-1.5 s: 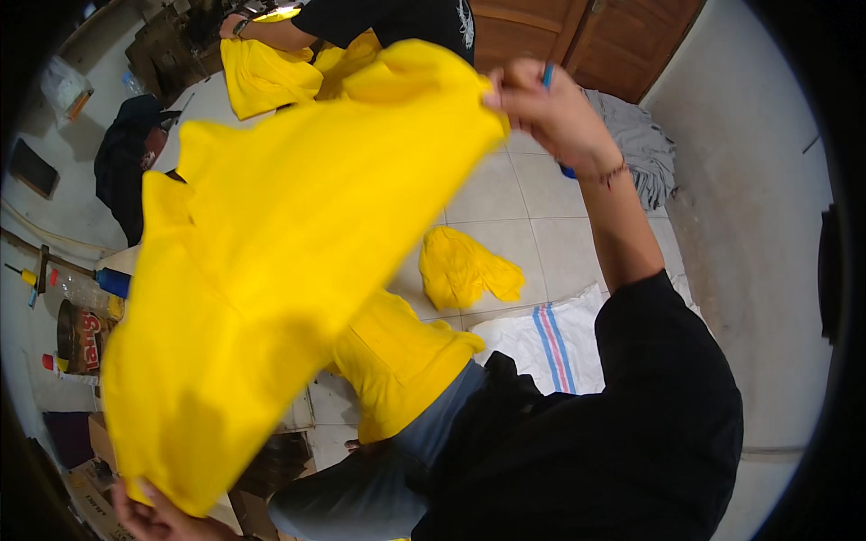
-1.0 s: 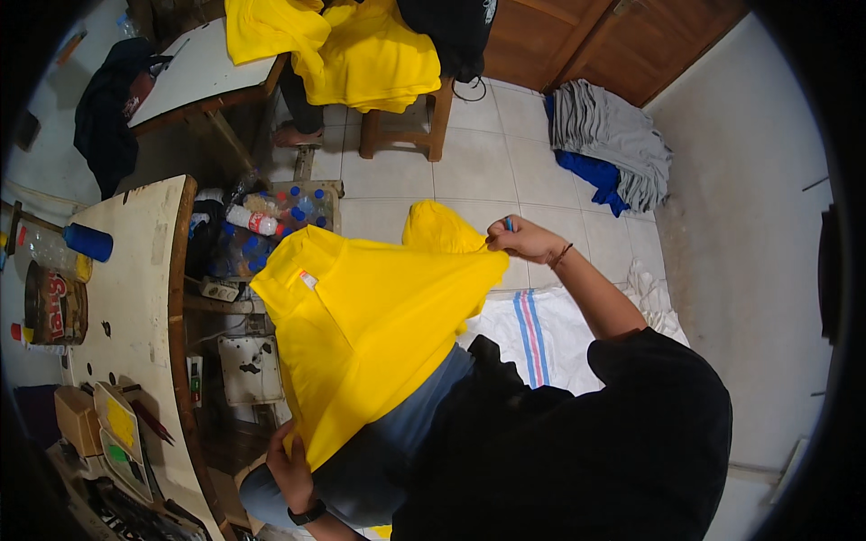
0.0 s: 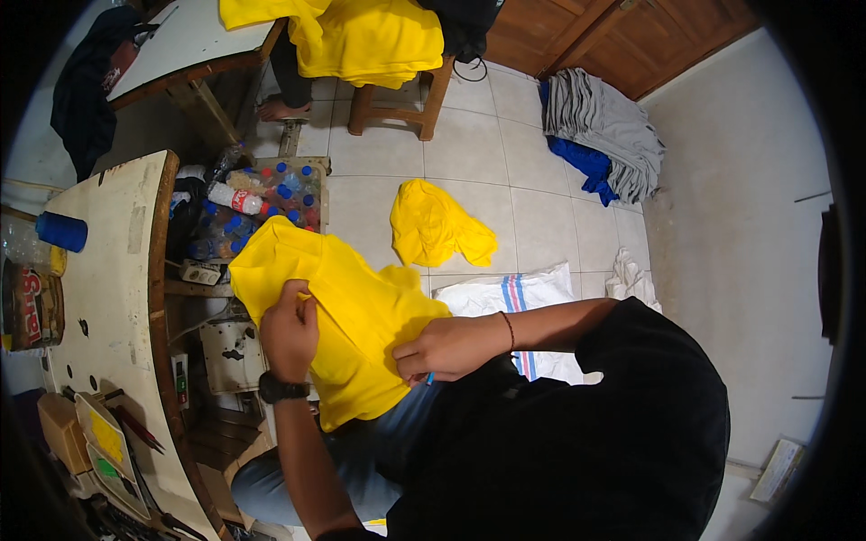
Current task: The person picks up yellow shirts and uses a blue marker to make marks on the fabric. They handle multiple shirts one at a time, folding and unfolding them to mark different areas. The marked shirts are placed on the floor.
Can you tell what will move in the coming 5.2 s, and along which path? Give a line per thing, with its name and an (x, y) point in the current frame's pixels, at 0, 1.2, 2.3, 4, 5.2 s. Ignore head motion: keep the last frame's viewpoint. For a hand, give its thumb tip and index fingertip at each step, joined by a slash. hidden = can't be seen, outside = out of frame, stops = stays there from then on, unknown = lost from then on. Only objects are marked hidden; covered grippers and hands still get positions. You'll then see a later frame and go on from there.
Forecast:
blue marker: (429, 379) (362, 338) (343, 307) (319, 267) hidden
yellow polo shirt: (341, 314) (320, 313) (321, 320) (335, 321) hidden
left hand: (308, 296)/(303, 289) (308, 303)/(300, 304) (353, 345)/(304, 304) (345, 357)/(296, 317) unknown
right hand: (427, 376)/(414, 378) (365, 357)/(352, 330) (333, 311)/(340, 306) (320, 269)/(326, 271) (399, 280)/(401, 280)

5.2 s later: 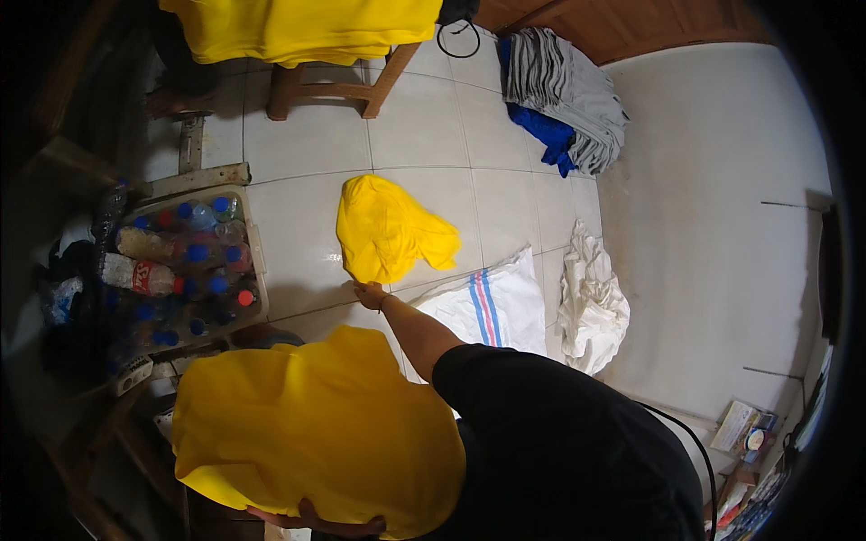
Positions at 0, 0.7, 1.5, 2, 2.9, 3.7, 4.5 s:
blue marker: hidden hidden (706, 251) (552, 275) (334, 301) (425, 465) (226, 484)
yellow polo shirt: hidden hidden (398, 461) (356, 496) stops
yellow polo shirt: (388, 230) (387, 227) (586, 310) hidden (374, 462) outside outside
right hand: (351, 293)/(351, 288) (369, 260)/(371, 269) (689, 254)/(673, 240) unknown

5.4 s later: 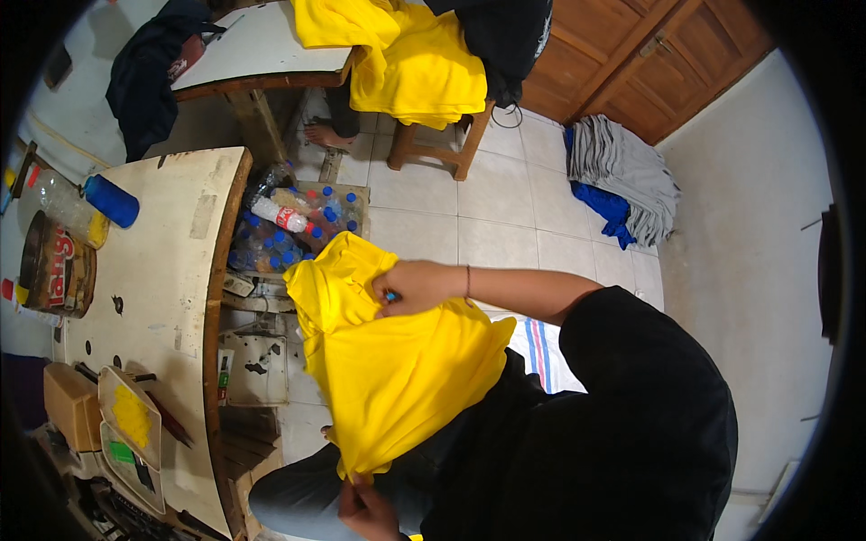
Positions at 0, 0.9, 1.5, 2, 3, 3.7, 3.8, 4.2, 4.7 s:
blue marker: (391, 296) (437, 476) (384, 407) (453, 231) (660, 50) (551, 258) (543, 267) (443, 384) (433, 404)
yellow polo shirt: (399, 365) (383, 426) (376, 439) (393, 372) (430, 187) (398, 330) (394, 333) (383, 334) (383, 344)
left hand: (362, 481)/(358, 477) (354, 469)/(358, 444) (354, 484)/(339, 468) (344, 499)/(326, 489) unknown
right hand: (382, 319)/(384, 303) (434, 492)/(423, 488) (368, 433)/(396, 422) (422, 246)/(410, 253) (640, 24)/(645, 48) (531, 280)/(539, 274) (527, 291)/(530, 284) (441, 396)/(431, 386) (432, 405)/(426, 401)

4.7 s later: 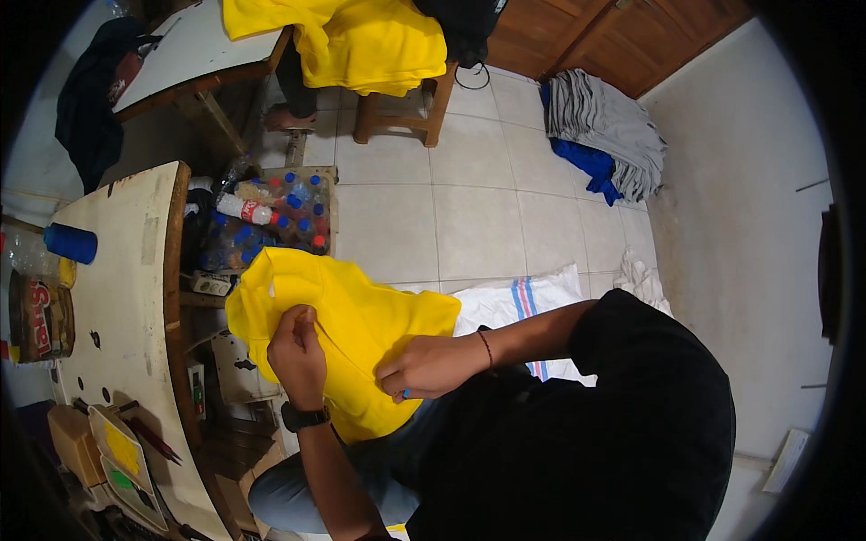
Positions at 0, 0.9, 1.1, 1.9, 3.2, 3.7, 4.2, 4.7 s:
blue marker: (406, 394) (362, 359) (357, 352) (360, 339) (335, 337) (316, 307) (291, 302) (296, 332)
yellow polo shirt: (349, 335) (350, 332) (340, 338) (328, 342) (328, 347) (327, 349) (338, 360) (397, 313)
left hand: (312, 316)/(306, 313) (309, 327)/(300, 326) (303, 328)/(294, 327) (364, 367)/(319, 336) (366, 373)/(308, 338) stops
right hand: (405, 395)/(398, 392) (374, 386)/(356, 358) (376, 384)/(356, 354) (377, 376)/(355, 341) (331, 353)/(346, 337) (307, 317)/(324, 308) (289, 323)/(293, 313) outside

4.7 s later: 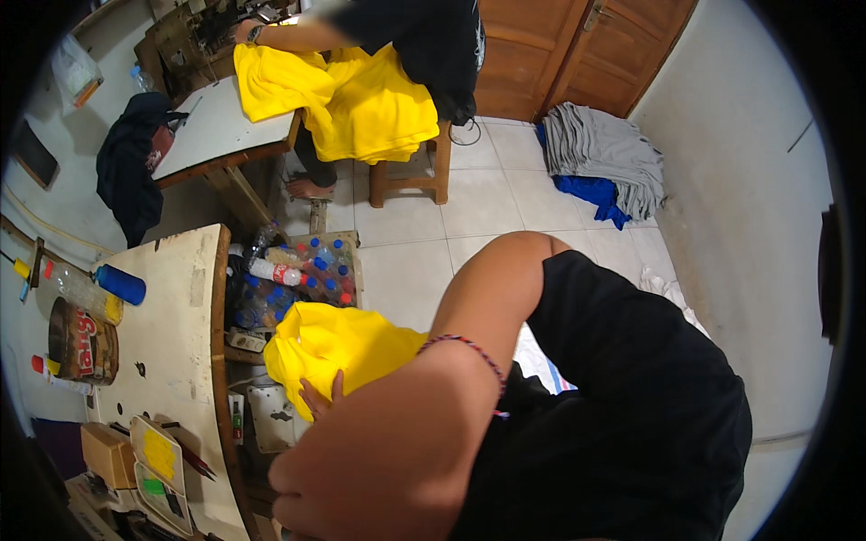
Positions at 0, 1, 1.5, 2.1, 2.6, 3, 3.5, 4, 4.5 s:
blue marker: (326, 358) (364, 486) (338, 316) (342, 359) (400, 237) (392, 249) (380, 271) (363, 303) (397, 329)
yellow polo shirt: (281, 81) (281, 81) (281, 81) (281, 81) (281, 81) (399, 137) (384, 213) (388, 373) (376, 377)
right hand: outside outside (315, 335)/(295, 314) (329, 367)/(332, 368) (377, 234)/(381, 231) (385, 157)/(385, 156) (389, 148)/(369, 152) (358, 337)/(369, 320) (388, 351)/(389, 335)

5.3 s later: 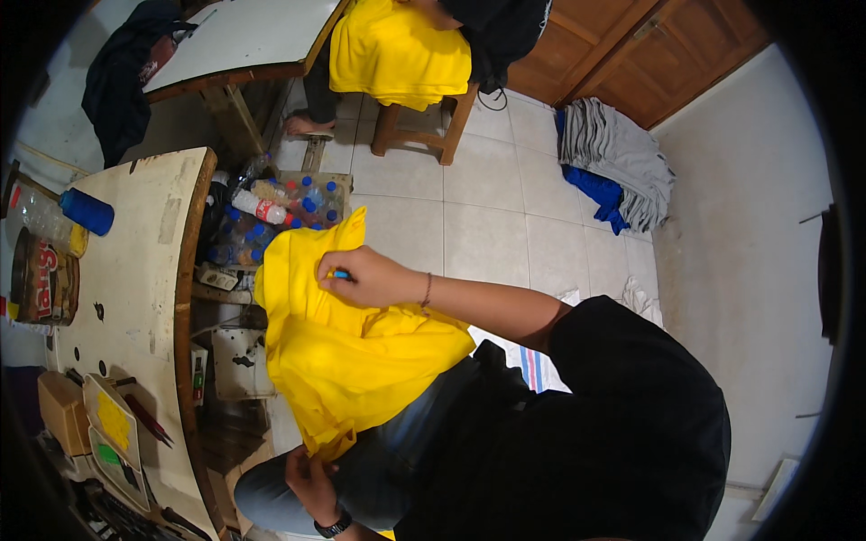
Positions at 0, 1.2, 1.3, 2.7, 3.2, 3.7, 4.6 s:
blue marker: (341, 275) (718, 79) (700, 71) (728, 36) (612, 15) (618, 67) hidden
yellow polo shirt: (355, 345) (549, 230) (529, 234) (446, 292) (307, 270) (308, 190) (367, 334)
left hand: (314, 454)/(310, 447) (166, 459)/(170, 407) (180, 439)/(192, 390) (108, 490)/(101, 439) unknown
right hand: (327, 288)/(333, 285) (700, 13)/(720, 59) (692, 12)/(713, 59) unknown

